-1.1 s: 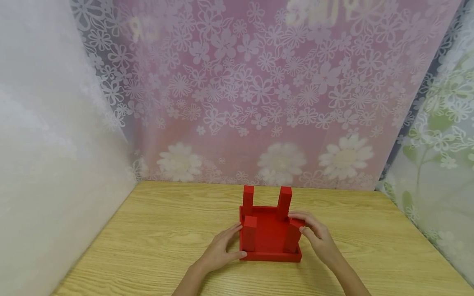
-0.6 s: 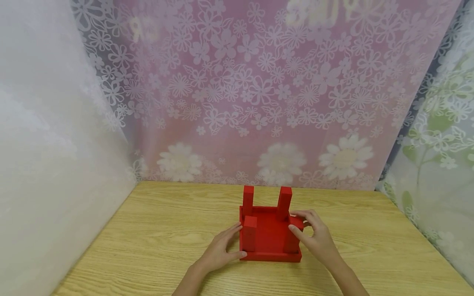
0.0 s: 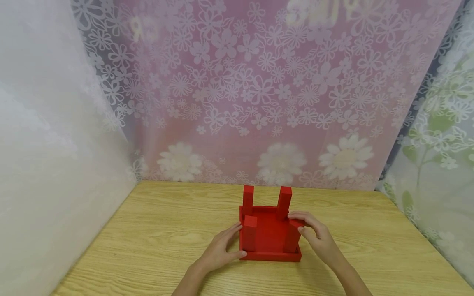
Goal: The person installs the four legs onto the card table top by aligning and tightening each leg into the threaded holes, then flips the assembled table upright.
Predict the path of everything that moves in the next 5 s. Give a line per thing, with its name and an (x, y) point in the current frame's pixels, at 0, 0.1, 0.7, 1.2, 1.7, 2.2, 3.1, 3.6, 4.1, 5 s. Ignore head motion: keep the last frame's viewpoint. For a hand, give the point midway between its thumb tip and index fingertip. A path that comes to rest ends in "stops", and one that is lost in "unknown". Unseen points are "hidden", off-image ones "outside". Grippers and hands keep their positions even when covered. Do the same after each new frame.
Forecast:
right hand: (298, 220) (296, 221) (300, 219) (298, 222) (296, 220) (300, 222) (298, 223) (297, 223) (298, 227) (290, 243)

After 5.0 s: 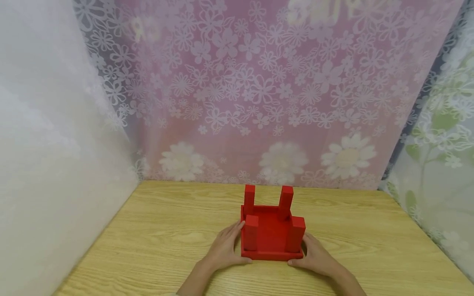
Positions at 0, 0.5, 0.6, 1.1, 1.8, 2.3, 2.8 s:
red miniature table: (272, 234) (272, 232) (272, 232) (272, 230) (270, 226) (270, 224) (271, 217)
red square table leg: (295, 234) (295, 229) (295, 227) (295, 222) (293, 208) (294, 201) (290, 187)
left hand: (254, 239) (255, 236) (255, 234) (254, 230) (244, 222) (245, 219) (249, 215)
right hand: (291, 243) (294, 239) (295, 236) (298, 236) (297, 229) (300, 227) (300, 223)

